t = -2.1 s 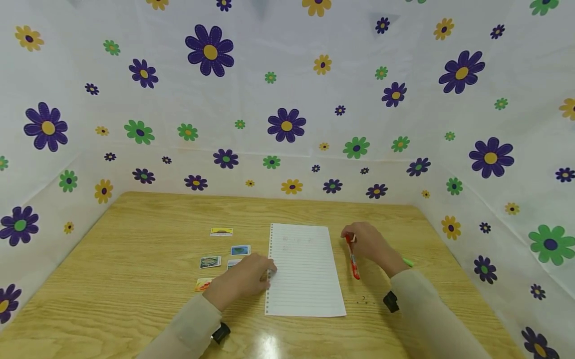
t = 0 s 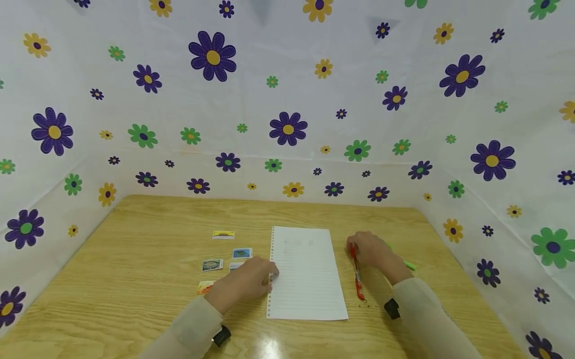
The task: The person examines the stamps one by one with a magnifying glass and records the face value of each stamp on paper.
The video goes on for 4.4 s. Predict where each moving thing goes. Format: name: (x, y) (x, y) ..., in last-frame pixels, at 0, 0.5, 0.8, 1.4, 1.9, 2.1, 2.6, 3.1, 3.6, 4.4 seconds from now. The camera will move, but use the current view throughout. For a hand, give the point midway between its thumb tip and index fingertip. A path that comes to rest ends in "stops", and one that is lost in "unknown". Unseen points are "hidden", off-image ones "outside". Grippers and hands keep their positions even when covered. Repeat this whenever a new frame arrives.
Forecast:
green magnifying glass: (402, 260) (402, 260) (402, 260) (393, 258) (392, 258) (392, 257) (371, 241) (337, 238) (312, 236) (275, 234)
left hand: (277, 279) (265, 254) (240, 237) (221, 231) stops
right hand: (352, 250) (363, 244) (376, 246) (393, 251) (395, 255) (393, 254) (370, 241) (339, 234) (315, 234) (278, 230)

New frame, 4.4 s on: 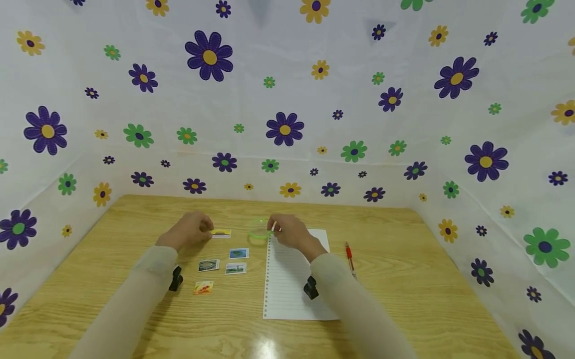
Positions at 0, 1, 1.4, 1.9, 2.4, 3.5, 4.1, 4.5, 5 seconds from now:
green magnifying glass: (272, 234) (245, 237) (241, 235) (242, 235) (240, 236) (362, 239) (392, 254) (395, 258) (395, 260)
right hand: (275, 230) (248, 235) (245, 234) (245, 234) (247, 234) (362, 239) (391, 252) (395, 256) (395, 250)

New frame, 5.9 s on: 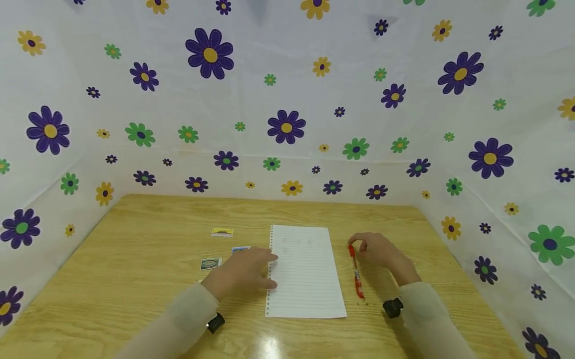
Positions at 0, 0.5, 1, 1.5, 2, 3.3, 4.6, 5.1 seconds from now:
red pen: (356, 270) (356, 270) (353, 235) (331, 233) (318, 232) stops
right hand: (355, 247) (352, 251) (344, 241) (314, 238) (300, 239) (299, 240) (300, 245) (302, 244)

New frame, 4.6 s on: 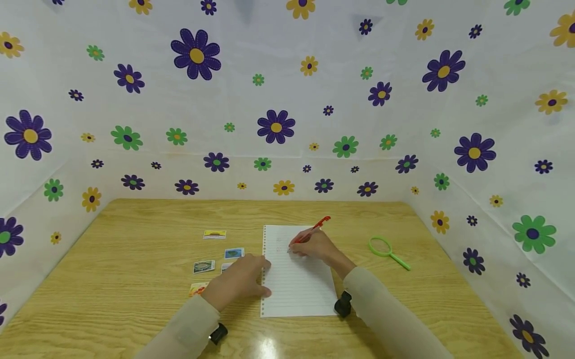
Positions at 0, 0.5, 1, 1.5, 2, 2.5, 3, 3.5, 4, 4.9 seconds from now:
red pen: (310, 232) (311, 232) (312, 230) (314, 230) (313, 230) (318, 226) (334, 238) (344, 255) (348, 261) (347, 262)
right hand: (293, 245) (295, 243) (295, 243) (297, 243) (296, 243) (302, 239) (322, 234) (339, 236) (344, 240) (344, 241)

